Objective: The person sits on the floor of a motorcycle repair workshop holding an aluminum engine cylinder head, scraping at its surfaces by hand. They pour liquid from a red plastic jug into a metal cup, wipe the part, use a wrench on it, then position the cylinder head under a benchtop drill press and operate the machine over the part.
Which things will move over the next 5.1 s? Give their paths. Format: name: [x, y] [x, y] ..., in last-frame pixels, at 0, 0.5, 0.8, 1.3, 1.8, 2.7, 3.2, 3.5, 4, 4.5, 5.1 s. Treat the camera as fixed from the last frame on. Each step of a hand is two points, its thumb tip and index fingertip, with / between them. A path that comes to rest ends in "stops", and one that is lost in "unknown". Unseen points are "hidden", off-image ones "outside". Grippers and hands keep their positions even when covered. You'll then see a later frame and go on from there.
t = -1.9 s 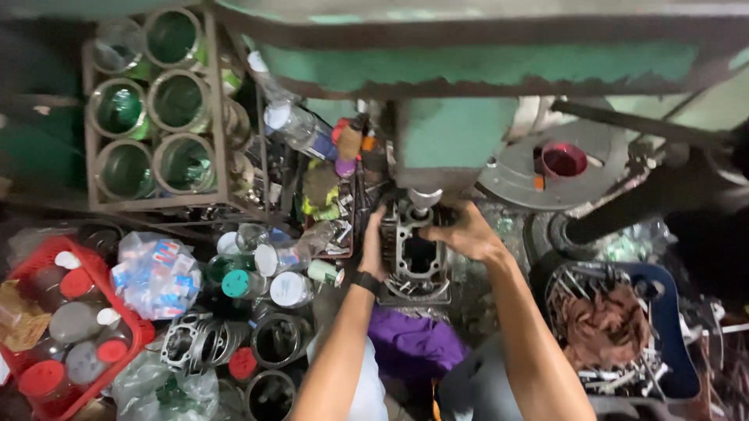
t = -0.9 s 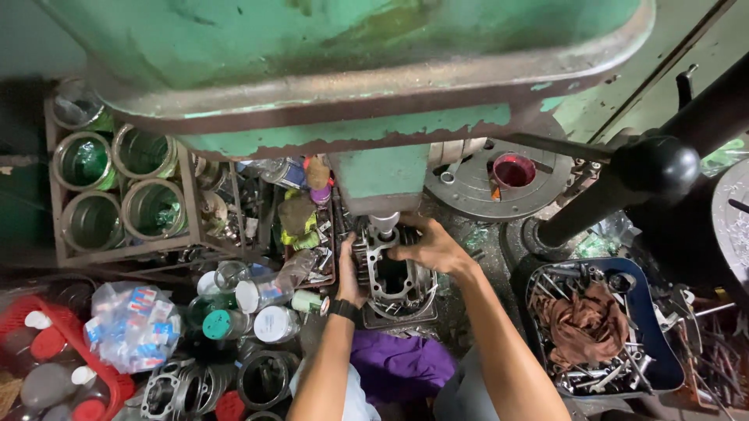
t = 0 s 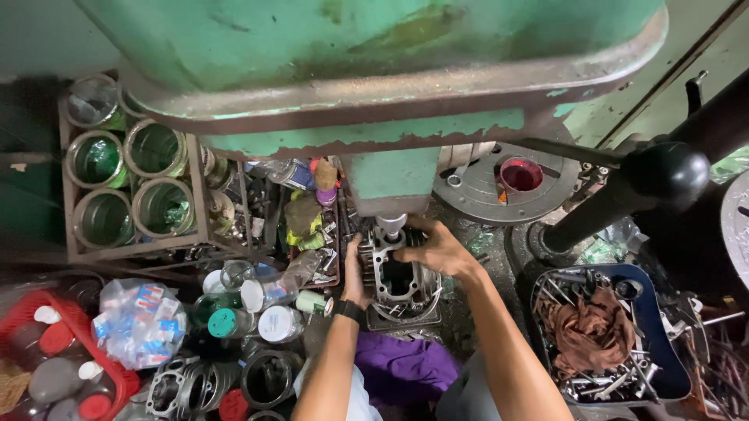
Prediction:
aluminum engine cylinder head: [396, 270] [396, 273] [396, 274] [394, 272] [396, 270] [394, 274] [393, 275] [389, 279] [370, 264] [379, 265] [400, 269]
left hand: [357, 237]/[382, 241] [362, 237]/[386, 239] [361, 239]/[383, 240] [358, 237]/[382, 241] [358, 238]/[383, 240] [361, 238]/[387, 241] [359, 239]/[382, 241] [351, 270]/[344, 260] [508, 203]/[510, 171] [510, 201]/[514, 183] [338, 264]/[394, 254]
right hand: [397, 257]/[397, 221] [399, 259]/[398, 222] [401, 259]/[402, 225] [396, 259]/[398, 225] [397, 258]/[399, 223] [398, 260]/[395, 226] [399, 261]/[398, 228] [395, 266]/[395, 227] [396, 268]/[392, 243] [397, 268]/[393, 232] [412, 261]/[409, 240]

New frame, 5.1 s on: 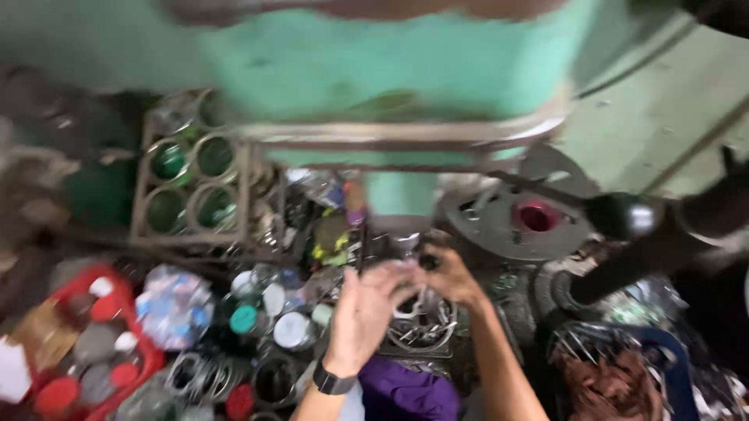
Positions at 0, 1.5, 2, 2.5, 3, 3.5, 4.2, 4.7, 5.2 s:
aluminum engine cylinder head: [407, 287] hidden hidden hidden [422, 290] [405, 293] [404, 298] [401, 298] [397, 300]

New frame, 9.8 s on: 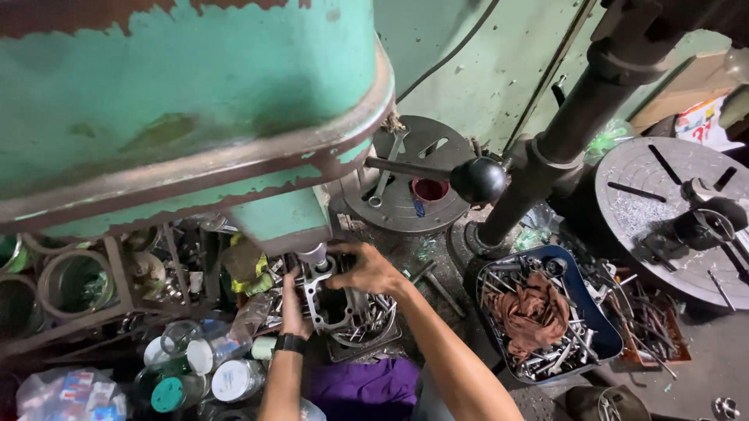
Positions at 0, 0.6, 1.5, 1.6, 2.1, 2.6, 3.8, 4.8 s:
right hand: [332, 287]/[327, 252] [333, 287]/[331, 254] [334, 290]/[328, 254] [334, 289]/[328, 255] [334, 290]/[329, 258] [329, 296]/[328, 261] stops

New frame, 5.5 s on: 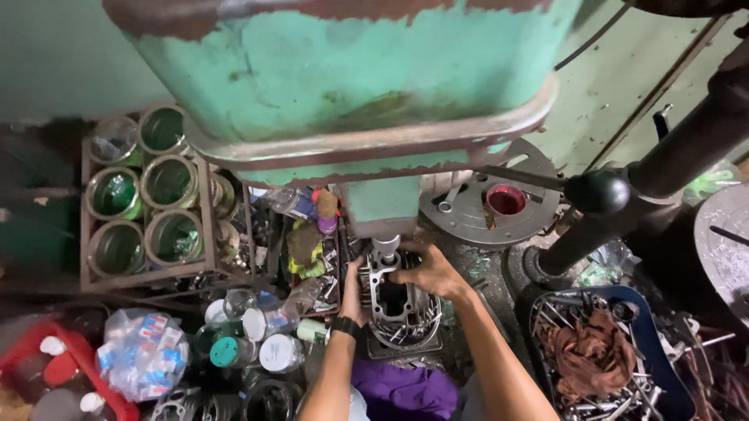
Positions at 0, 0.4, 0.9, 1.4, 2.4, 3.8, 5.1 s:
aluminum engine cylinder head: [391, 291] [387, 288] [385, 290] [387, 288] [375, 281] [380, 284] [397, 279]
left hand: [358, 259]/[380, 262] [360, 257]/[378, 262] [356, 257]/[376, 260] [359, 257]/[377, 261] [495, 215]/[502, 186] [313, 253]/[325, 245] [360, 246]/[384, 249]
right hand: [394, 276]/[398, 246] [395, 277]/[393, 244] [395, 277]/[393, 244] [395, 276]/[393, 244] [386, 282]/[384, 251] [384, 272]/[386, 236] [402, 263]/[399, 239]

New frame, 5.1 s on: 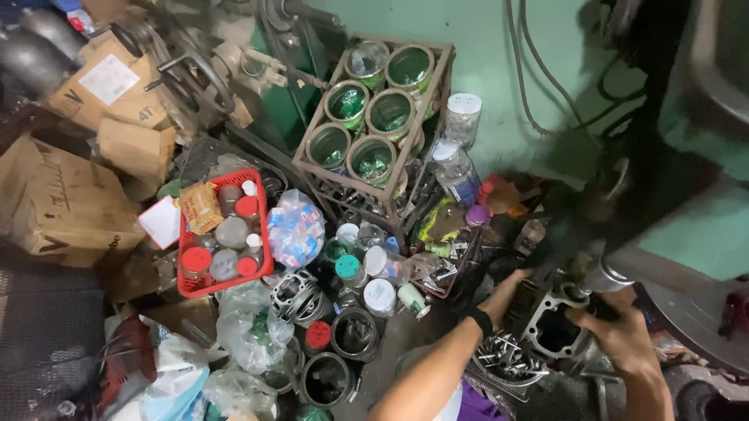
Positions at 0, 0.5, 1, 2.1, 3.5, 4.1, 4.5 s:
aluminum engine cylinder head: [550, 324] [546, 325] [547, 330] [539, 319] [533, 328] [527, 320] [530, 320]
left hand: [529, 269]/[550, 288] [526, 273]/[542, 292] [526, 275]/[542, 294] [517, 269]/[538, 285] [516, 277]/[528, 289] [513, 273]/[522, 281] [515, 273]/[528, 284]
right hand: [574, 313]/[581, 290] [569, 316]/[574, 298] [568, 316]/[576, 295] [559, 314]/[563, 292] [557, 320]/[573, 297] [572, 326]/[585, 295] [574, 327]/[588, 295]

